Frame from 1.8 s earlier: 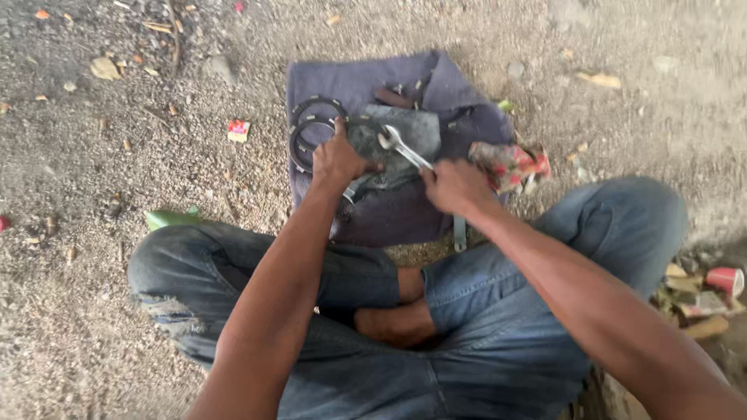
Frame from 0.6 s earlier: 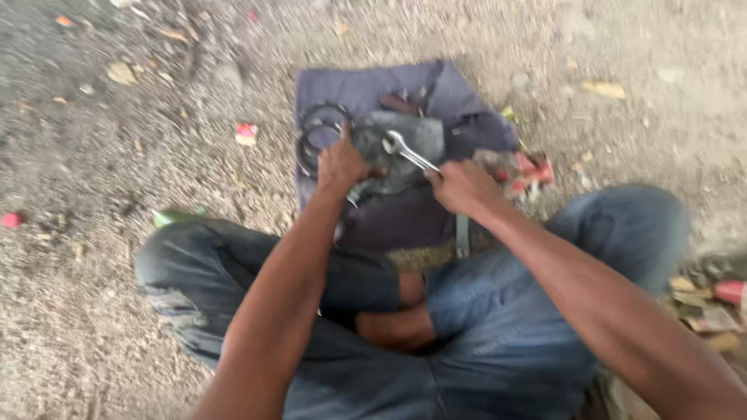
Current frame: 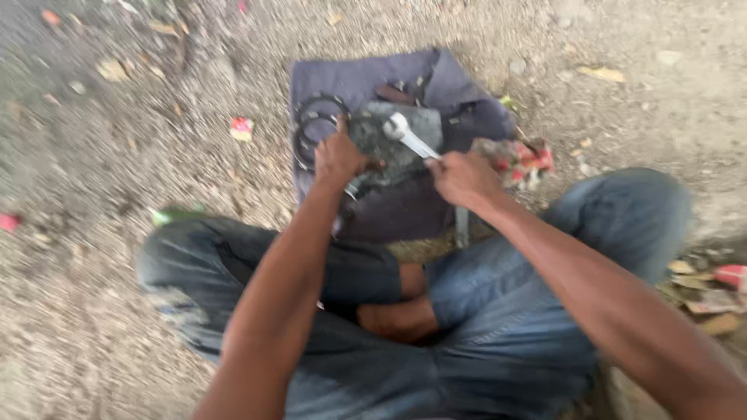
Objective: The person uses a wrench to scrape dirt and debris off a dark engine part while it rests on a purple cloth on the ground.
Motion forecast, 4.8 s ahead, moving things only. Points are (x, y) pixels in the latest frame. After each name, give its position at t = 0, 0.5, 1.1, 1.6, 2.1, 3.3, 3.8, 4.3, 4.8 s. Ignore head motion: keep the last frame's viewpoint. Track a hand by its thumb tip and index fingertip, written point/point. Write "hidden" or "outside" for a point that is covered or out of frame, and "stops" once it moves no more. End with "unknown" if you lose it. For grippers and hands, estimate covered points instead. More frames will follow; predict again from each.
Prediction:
silver open-end wrench: (420, 147) (421, 156) (417, 154) (417, 160) (419, 145) (419, 155) (418, 143) (439, 132) (422, 151)
left hand: (382, 168)/(332, 112) (384, 166)/(334, 111) (383, 168)/(333, 108) (384, 165)/(332, 111) (384, 168)/(332, 113) (386, 170)/(336, 115) (385, 171)/(334, 115) (382, 172)/(328, 120) (368, 148)/(334, 120)
right hand: (429, 163)/(439, 172) (424, 166)/(443, 179) (424, 166)/(441, 180) (421, 170)/(443, 182) (424, 162)/(438, 175) (423, 171)/(439, 181) (423, 160)/(438, 175) (443, 151)/(457, 159) (434, 162)/(447, 171)

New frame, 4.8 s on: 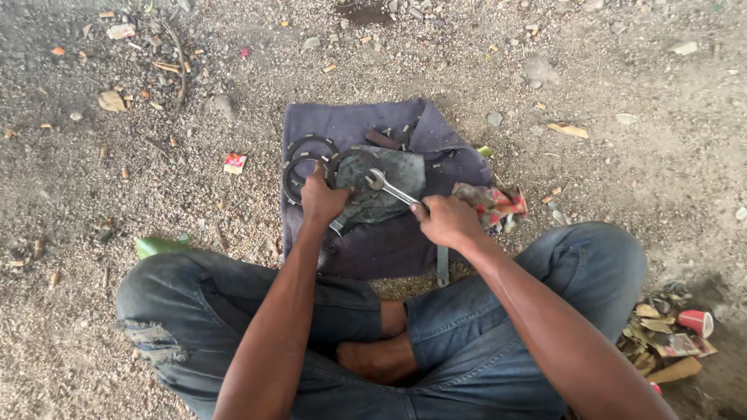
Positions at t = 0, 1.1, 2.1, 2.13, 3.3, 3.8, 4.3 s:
silver open-end wrench: (402, 196) (390, 195) (393, 202) (392, 200) (393, 180) (389, 185) (391, 201)
dark clutch plate ring: (356, 174) (339, 180) stops
left hand: (351, 190)/(319, 163) (321, 158)/(306, 171) (322, 156)/(309, 174) stops
right hand: (413, 207)/(425, 215) (401, 207)/(412, 214) (397, 210)/(408, 218) (398, 208)/(409, 218) (399, 194)/(415, 208) (397, 200)/(404, 210) (394, 210)/(411, 221)

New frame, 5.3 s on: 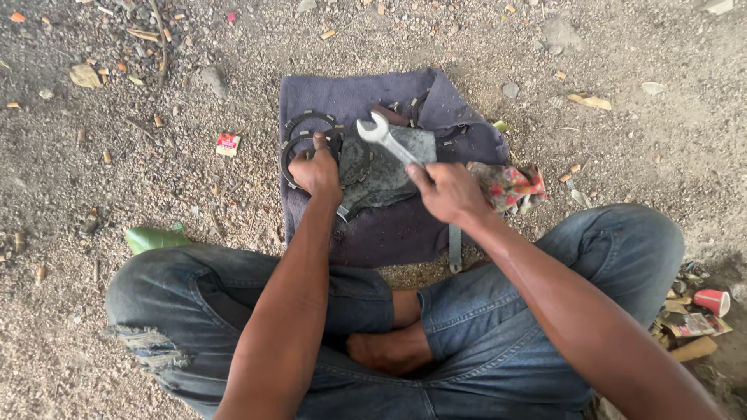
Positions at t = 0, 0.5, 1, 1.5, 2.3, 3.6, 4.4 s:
silver open-end wrench: (403, 154) (400, 177) (402, 155) (398, 177) stops
right hand: (407, 168)/(427, 183) (406, 187)/(423, 201) (406, 171)/(420, 179) (407, 191)/(425, 208) (406, 188)/(424, 198) (403, 196)/(418, 205) (406, 190)/(421, 200)

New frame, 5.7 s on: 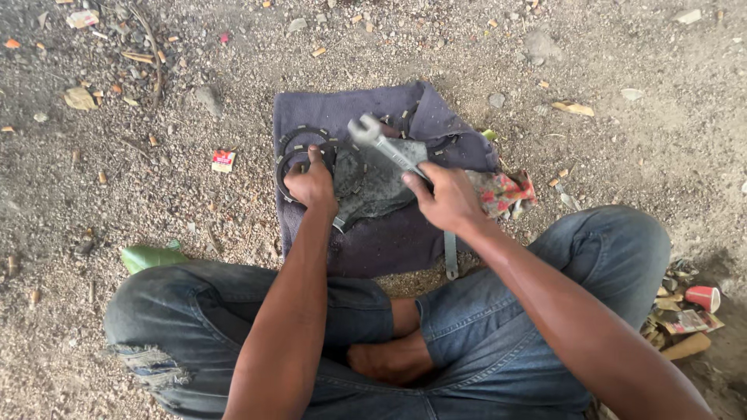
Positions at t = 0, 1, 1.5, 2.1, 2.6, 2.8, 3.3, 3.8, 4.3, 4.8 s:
silver open-end wrench: (397, 156) (392, 190) (400, 159) (390, 188) (399, 159) (395, 184) (405, 158) (396, 187) stops
left hand: (313, 148)/(302, 166) (315, 147)/(304, 165) (313, 150)/(299, 171) (312, 148)/(298, 169) (314, 148)/(303, 167) (315, 146)/(304, 166) (314, 147)/(300, 169) (315, 144)/(304, 164) (319, 142)/(309, 153) (354, 194)/(296, 148)
right hand: (408, 179)/(418, 182) (403, 199)/(412, 207) (409, 178)/(418, 191) (397, 197)/(407, 200) (405, 174)/(418, 186) (403, 195)/(420, 203) (407, 176)/(421, 189) (402, 197)/(417, 204) stops

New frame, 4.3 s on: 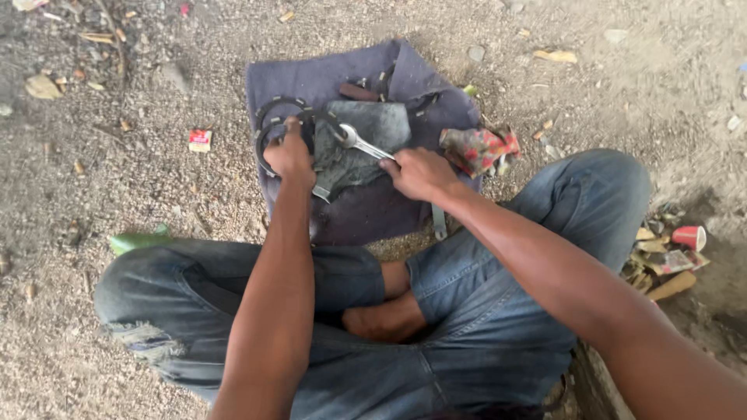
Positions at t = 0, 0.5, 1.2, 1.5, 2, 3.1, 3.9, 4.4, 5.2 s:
silver open-end wrench: (376, 152) (374, 154) (370, 149) (366, 153) (372, 132) (368, 162) (371, 143) (372, 133) (369, 130)
left hand: (292, 116)/(286, 130) (334, 167)/(271, 125) (337, 165)/(271, 129) (336, 167)/(270, 127) (339, 166)/(270, 127) (339, 165)/(270, 130) (338, 169)/(270, 135) (337, 168)/(271, 130) (338, 167)/(277, 119)
right hand: (380, 163)/(397, 172) (380, 164)/(394, 172) (380, 158)/(391, 167) (375, 167)/(392, 177) (378, 153)/(390, 163) (376, 171)/(394, 183) (378, 157)/(390, 164) (387, 147)/(406, 156) (391, 146)/(402, 150)

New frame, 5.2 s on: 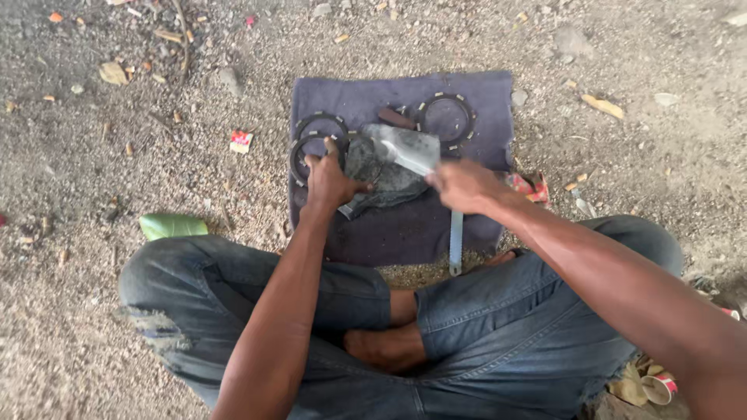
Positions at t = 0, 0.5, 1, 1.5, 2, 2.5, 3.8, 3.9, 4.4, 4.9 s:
silver open-end wrench: (409, 160) (418, 146) (410, 170) (407, 156) (411, 177) (413, 148) (417, 145) (409, 159) (407, 163) (411, 181)
right hand: (428, 179)/(438, 183) (430, 163)/(442, 179) (423, 182)/(440, 185) (420, 172)/(437, 184) (418, 188)/(435, 200) (421, 164)/(435, 181) (425, 165)/(441, 181) (419, 179)/(430, 192) (417, 178)/(433, 188) (416, 193)/(438, 204)

